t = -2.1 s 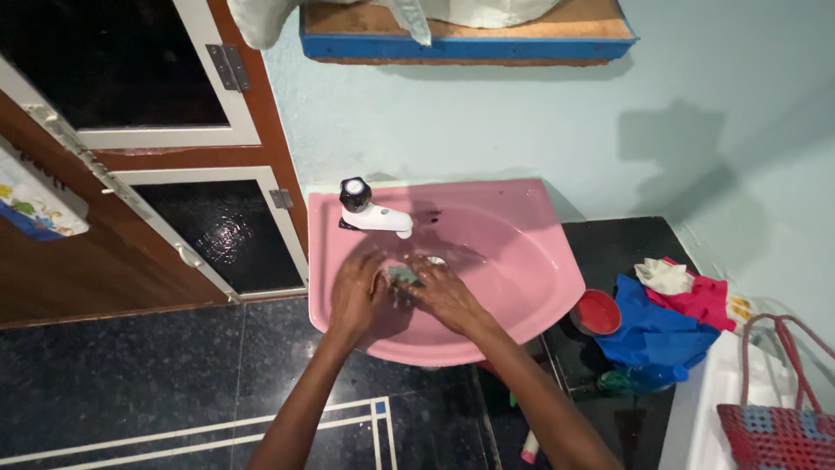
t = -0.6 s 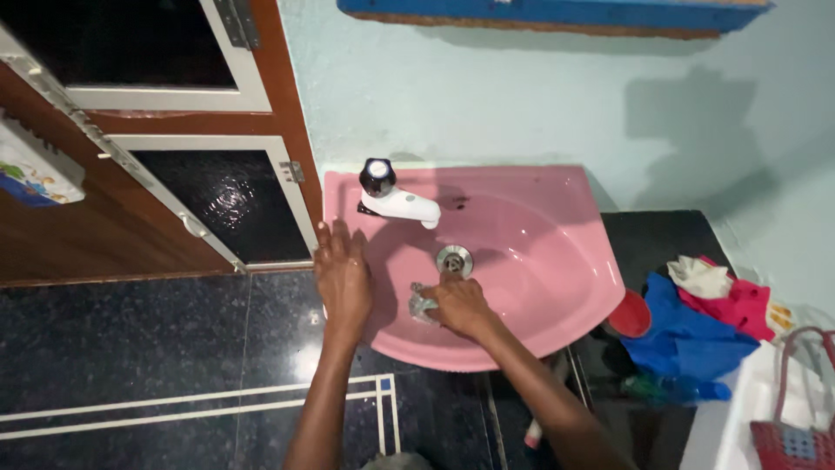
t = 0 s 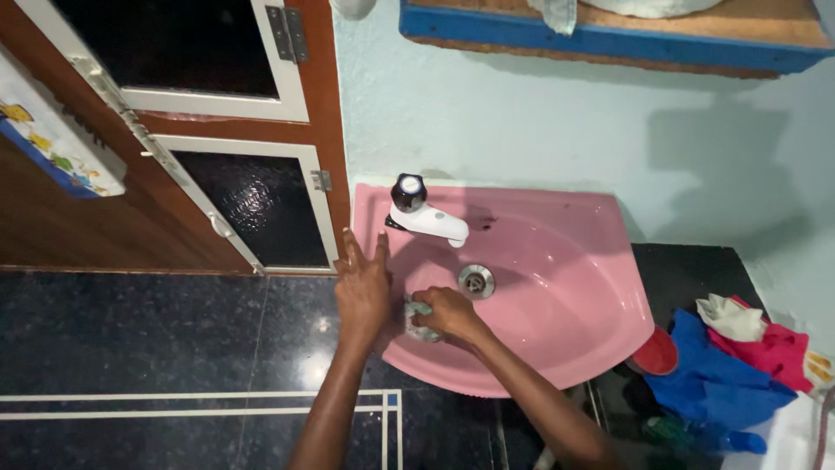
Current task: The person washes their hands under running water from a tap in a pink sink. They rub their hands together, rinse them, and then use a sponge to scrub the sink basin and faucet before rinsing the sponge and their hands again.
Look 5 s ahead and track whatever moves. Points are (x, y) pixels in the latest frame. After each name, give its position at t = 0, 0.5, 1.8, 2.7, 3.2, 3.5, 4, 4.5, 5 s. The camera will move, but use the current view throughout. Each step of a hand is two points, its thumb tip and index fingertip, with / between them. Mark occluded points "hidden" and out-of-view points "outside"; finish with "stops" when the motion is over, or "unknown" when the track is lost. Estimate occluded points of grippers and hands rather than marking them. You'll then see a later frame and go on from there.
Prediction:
gray-green scrubbing pad: (420, 320) (401, 291) (407, 285) (432, 262) (417, 305) (430, 270) (457, 304) (520, 336) (572, 327)
left hand: (383, 274)/(379, 233) (378, 269)/(378, 241) (391, 298)/(382, 258) (419, 320)/(411, 313) (426, 337)/(411, 337) (428, 341)/(409, 346) (424, 337)/(411, 346) (430, 337)/(408, 342) (460, 356)/(450, 349)
right hand: (417, 319)/(417, 299) (403, 288)/(408, 271) (410, 289)/(410, 267) (437, 252)/(440, 245) (415, 306)/(415, 286) (429, 277)/(430, 262) (458, 307)/(453, 290) (526, 336)/(518, 321) (585, 326)/(579, 317)

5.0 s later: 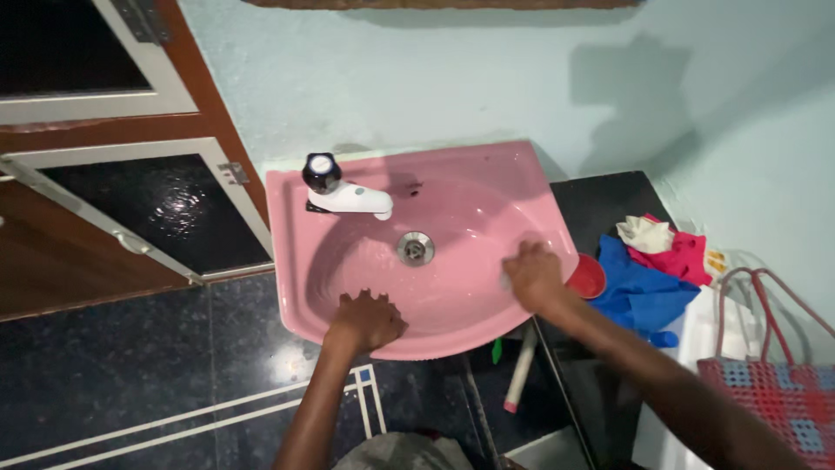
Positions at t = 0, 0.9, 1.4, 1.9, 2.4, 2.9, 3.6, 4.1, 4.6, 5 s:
gray-green scrubbing pad: (508, 279) (458, 237) (423, 224) (396, 262) (394, 265) (389, 266) (371, 257) (388, 285) (347, 270) (361, 294)
left hand: (405, 327)/(396, 322) (426, 301)/(412, 278) (421, 296)/(392, 277) (416, 321)/(397, 294) (408, 291)/(383, 275) (405, 296)/(381, 275) (414, 299)/(407, 297) (417, 311)/(412, 315) (414, 310)/(409, 315) (410, 316)/(406, 325)
right hand: (519, 276)/(513, 269) (473, 250)/(461, 241) (436, 237)/(429, 223) (410, 269)/(397, 263) (408, 278)/(393, 269) (403, 276)/(394, 273) (382, 264)/(366, 254) (404, 298)/(386, 291) (358, 277)/(339, 262) (375, 297)/(356, 284)

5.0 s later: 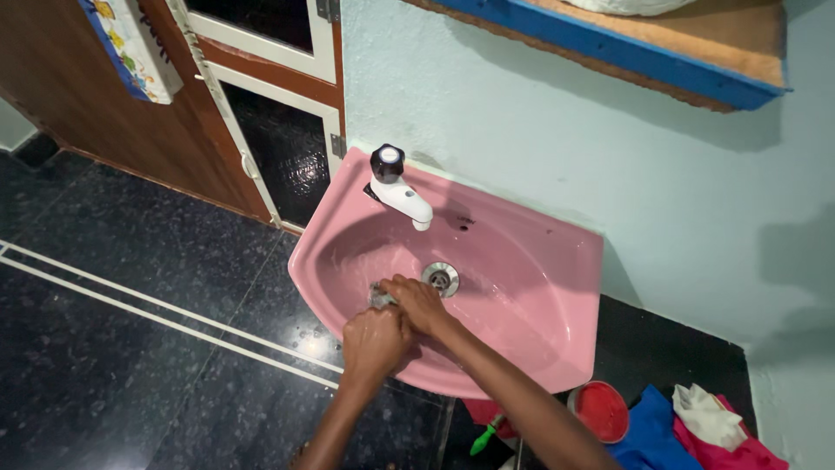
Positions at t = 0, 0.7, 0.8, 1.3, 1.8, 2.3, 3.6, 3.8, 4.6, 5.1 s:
gray-green scrubbing pad: (381, 296) (435, 261) (449, 267) (425, 283) (421, 274) (427, 300) (472, 286) (467, 306) (429, 300) (403, 262)
left hand: (403, 334)/(395, 341) (425, 335)/(418, 304) (423, 333)/(416, 300) (418, 331)/(411, 298) (410, 335)/(404, 305) (410, 330)/(406, 299) (428, 325)/(434, 305) (434, 328)/(436, 311) (416, 296)/(405, 287) (408, 290)/(391, 261)
right hand: (390, 306)/(382, 286) (433, 262)/(445, 251) (449, 268)/(461, 254) (429, 293)/(426, 276) (425, 284)/(424, 268) (431, 308)/(423, 292) (477, 296)/(468, 287) (476, 320)/(464, 308) (431, 314)/(430, 306) (401, 276)/(409, 255)

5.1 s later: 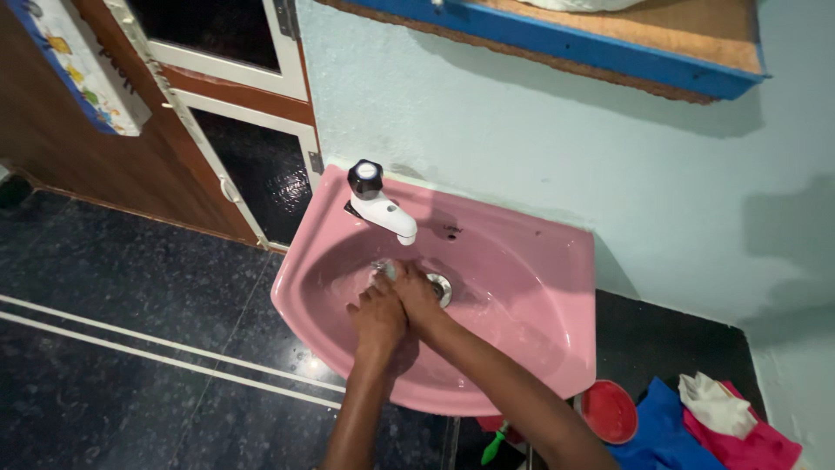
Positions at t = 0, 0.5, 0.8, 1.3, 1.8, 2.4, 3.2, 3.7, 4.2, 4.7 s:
gray-green scrubbing pad: (386, 272) (457, 276) (457, 273) (438, 232) (478, 235) (421, 207) (394, 186) (547, 220) (536, 215) (461, 203)
left hand: (394, 300)/(374, 273) (408, 338)/(409, 301) (402, 352)/(419, 299) (406, 337)/(414, 292) (395, 296)/(381, 271) (373, 259)/(356, 226) (368, 262)/(352, 218) (360, 274)/(341, 231) (401, 288)/(395, 237) (435, 301)/(429, 242)
right hand: (386, 287)/(392, 264) (468, 291)/(467, 277) (467, 294)/(469, 276) (451, 252)/(439, 232) (486, 255)/(476, 240) (438, 228)/(429, 218) (409, 202)/(399, 191) (553, 240)/(547, 225) (544, 239)/(541, 225) (463, 228)/(459, 211)

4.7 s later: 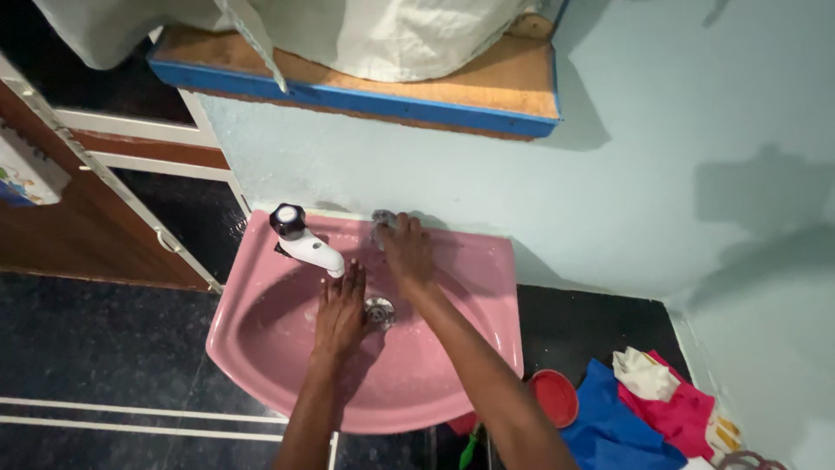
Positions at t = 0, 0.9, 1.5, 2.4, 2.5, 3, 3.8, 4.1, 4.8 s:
gray-green scrubbing pad: (384, 226) (497, 268) (497, 321) (456, 369) (443, 374) (363, 393) (295, 379) (275, 372) (254, 290)
left hand: (373, 321)/(359, 266) (517, 385)/(506, 327) (475, 404)/(490, 370) (364, 402)/(349, 397) (337, 391)/(327, 391) (293, 366)/(305, 334) (242, 352)/(254, 306) (226, 348)/(216, 303) (200, 343)/(184, 301)
right hand: (389, 248)/(383, 233) (502, 283)/(499, 275) (500, 339)/(492, 320) (467, 383)/(456, 368) (457, 389)/(442, 371) (374, 403)/(359, 381) (304, 395)/(293, 373) (281, 383)/(272, 364) (253, 296)/(260, 271)

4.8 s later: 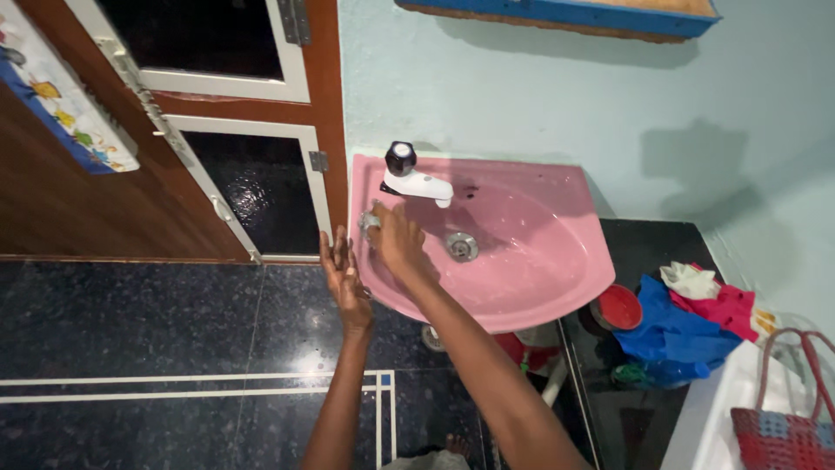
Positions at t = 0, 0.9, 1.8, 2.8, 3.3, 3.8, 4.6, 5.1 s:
gray-green scrubbing pad: (370, 225) (369, 234) (376, 206) (373, 204) (357, 149) (379, 158) (388, 221) (417, 227)
left hand: (352, 266)/(321, 234) (353, 263)/(319, 230) (356, 250)/(323, 220) (371, 243)/(360, 200) (373, 230)/(373, 200) (379, 229)/(377, 215) (377, 258)/(370, 219) (372, 240)/(380, 207)
right hand: (371, 230)/(373, 207) (380, 248)/(368, 227) (380, 225)/(373, 209) (381, 206)/(380, 203) (368, 166)/(364, 156) (363, 188)/(368, 183) (385, 235)/(388, 212) (420, 219)/(429, 219)

